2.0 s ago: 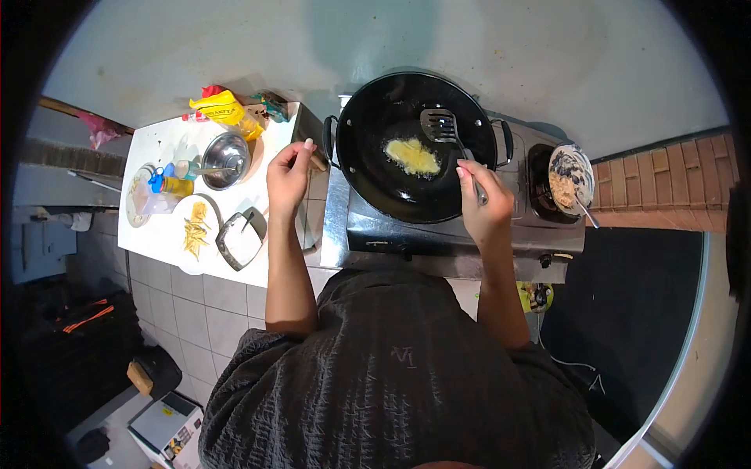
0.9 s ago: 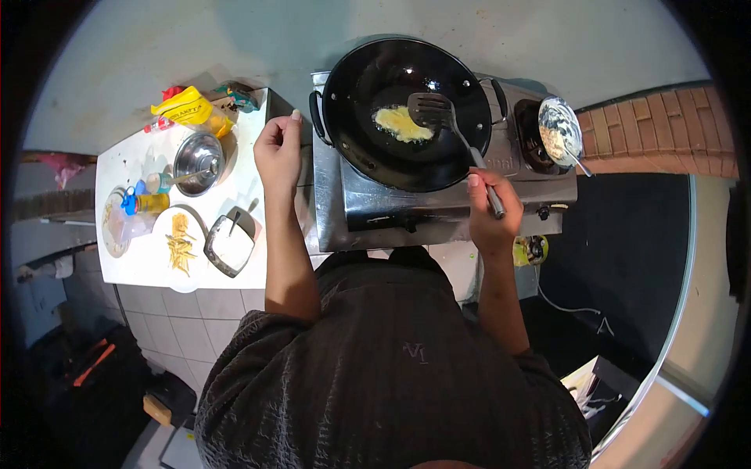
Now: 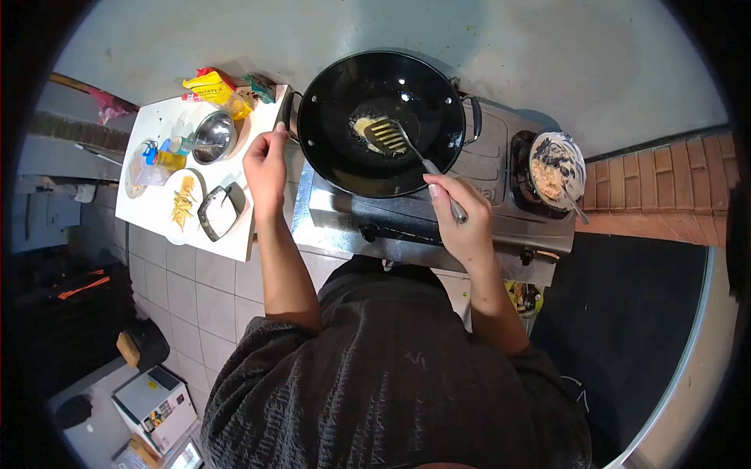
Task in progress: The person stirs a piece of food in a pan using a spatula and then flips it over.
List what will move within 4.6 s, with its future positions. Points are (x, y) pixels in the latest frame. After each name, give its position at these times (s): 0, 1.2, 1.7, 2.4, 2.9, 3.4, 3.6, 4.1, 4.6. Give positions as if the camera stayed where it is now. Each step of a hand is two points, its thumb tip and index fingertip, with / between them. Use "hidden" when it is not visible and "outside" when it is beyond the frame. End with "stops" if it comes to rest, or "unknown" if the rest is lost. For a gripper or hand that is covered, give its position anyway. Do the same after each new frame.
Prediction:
slotted metal spatula: (411, 149) (410, 106) (394, 119) (390, 126) (423, 108) (409, 124) (401, 125) (371, 165) (374, 151)
yellow battered fritter: (378, 134) (355, 136) (358, 130) (366, 132) (369, 133) (359, 134) (354, 135) (342, 161) (347, 150)
left hand: (282, 125)/(287, 140) (279, 111)/(283, 118) (277, 112)/(280, 119) (276, 109)/(280, 118) (279, 109)/(281, 118) (265, 111)/(269, 120) (256, 110)/(260, 120) (256, 110)/(261, 118) (264, 112)/(268, 119)
right hand: (434, 186)/(433, 177) (440, 127)/(437, 120) (418, 143)/(419, 133) (411, 142)/(411, 134) (446, 95)/(452, 102) (438, 97)/(436, 109) (430, 113)/(432, 119) (387, 205)/(386, 182) (392, 190)/(395, 173)

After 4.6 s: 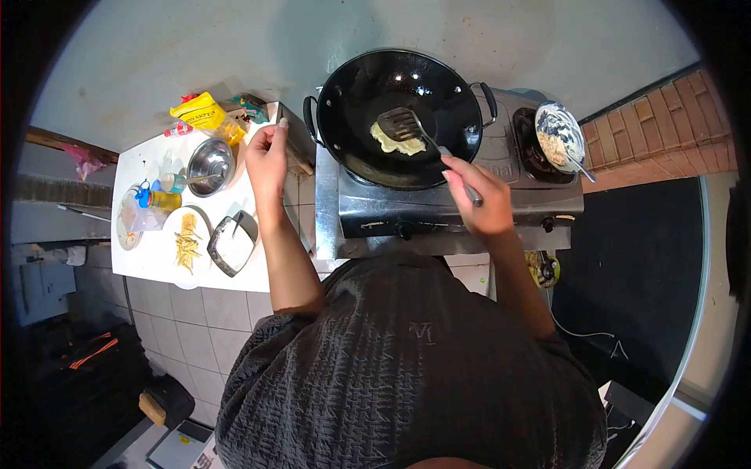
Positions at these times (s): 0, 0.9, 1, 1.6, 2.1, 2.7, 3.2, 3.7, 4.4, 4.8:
slotted metal spatula: (424, 138) (428, 117) (425, 123) (419, 121) (423, 115) (439, 112) (441, 112) (433, 124) (427, 118) (431, 116)
yellow battered fritter: (397, 141) (398, 131) (397, 131) (402, 126) (400, 127) (398, 122) (398, 122) (395, 119) stops
right hand: (448, 174)/(450, 156) (449, 146)/(451, 131) (446, 147)/(448, 133) (436, 146)/(437, 132) (445, 143)/(446, 129) (460, 144)/(460, 133) (463, 145)/(462, 134) (456, 148)/(454, 138) stops

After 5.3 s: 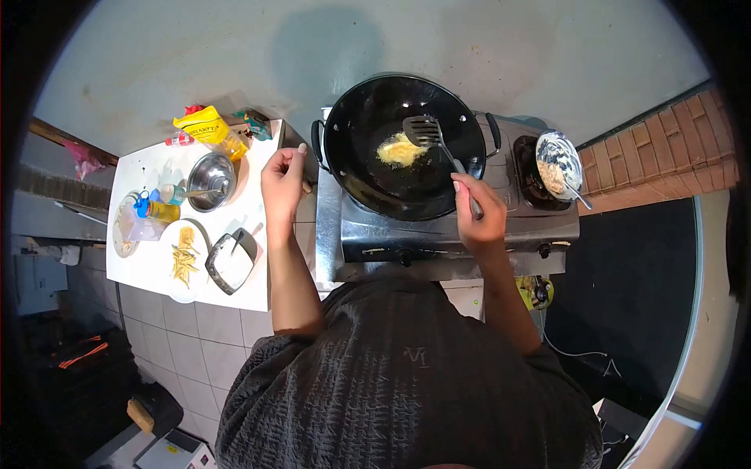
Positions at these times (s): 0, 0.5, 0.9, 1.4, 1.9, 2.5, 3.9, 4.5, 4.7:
right hand: (459, 183)/(458, 175) (459, 180)/(458, 172) (457, 179)/(456, 171) (455, 180)/(454, 173) (469, 166)/(468, 160) (474, 116)/(474, 133) (460, 130)/(461, 139) (461, 136)/(462, 141) (459, 143)/(458, 149)

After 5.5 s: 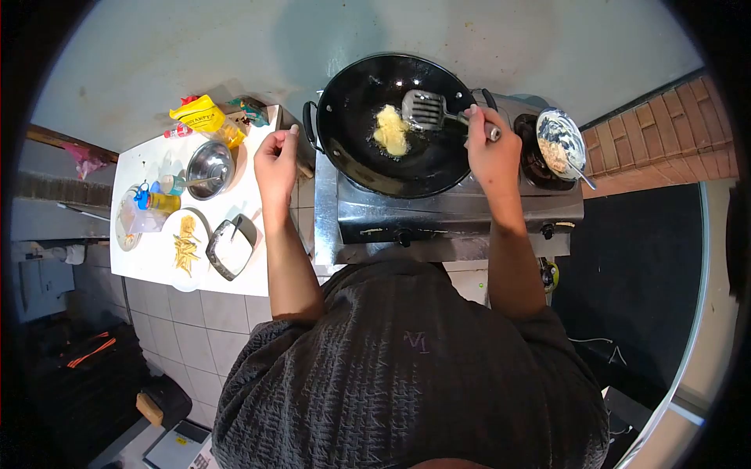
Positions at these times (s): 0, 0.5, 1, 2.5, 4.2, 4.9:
slotted metal spatula: (447, 116) (454, 110) (452, 104) (448, 101) (459, 116) (457, 120)
right hand: (474, 107)/(473, 114) (470, 105)/(470, 108) (468, 106)/(467, 109) (460, 103)/(460, 100) (474, 119)/(475, 118) (472, 119)/(474, 120)

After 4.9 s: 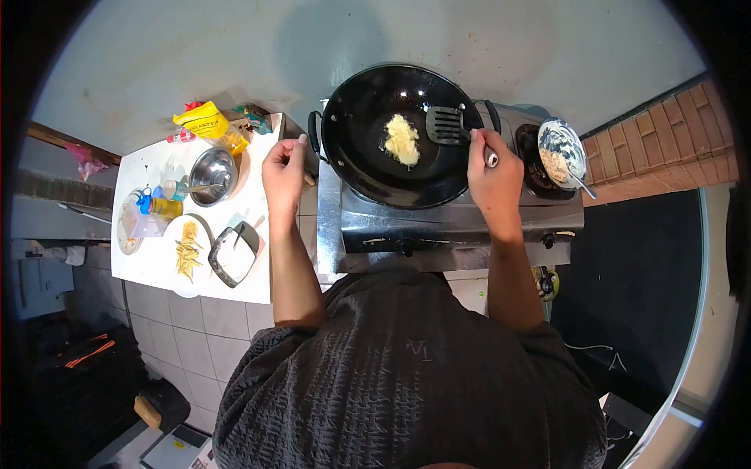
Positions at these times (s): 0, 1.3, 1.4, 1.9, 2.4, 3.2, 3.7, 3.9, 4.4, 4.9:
slotted metal spatula: (461, 132) (460, 130) (460, 130) (459, 131) (459, 133) (460, 139) (459, 137) (455, 129) (438, 135) (443, 126)
right hand: (476, 132)/(477, 132) (476, 128)/(478, 131) (476, 128)/(479, 131) (477, 129)/(479, 132) (478, 129)/(480, 133) (478, 134)/(480, 136) (476, 133)/(478, 128) (472, 132)/(474, 127) (455, 137)/(457, 137) (461, 133)/(462, 130)

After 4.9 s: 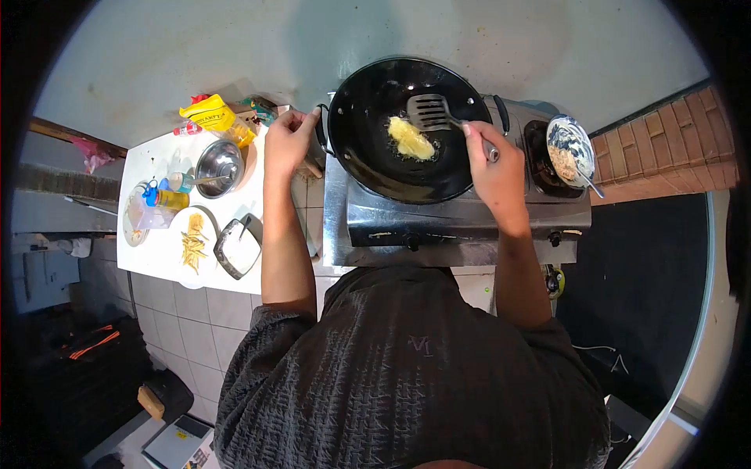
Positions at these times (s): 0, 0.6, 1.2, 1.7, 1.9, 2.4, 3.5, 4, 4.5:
slotted metal spatula: (451, 121) (435, 125) (459, 108) (440, 124) (452, 112) (447, 120) (457, 114) (446, 124) (430, 126)
yellow battered fritter: (410, 138) (402, 136) (404, 141) (396, 147) (402, 144) (414, 135) stops
right hand: (469, 127)/(470, 125) (448, 132)/(451, 130) (473, 94)/(478, 98) (467, 100)/(465, 110) (476, 104)/(475, 108) (472, 122)/(473, 123) (475, 118)/(477, 118) (464, 128)/(466, 127) (449, 133)/(451, 128)

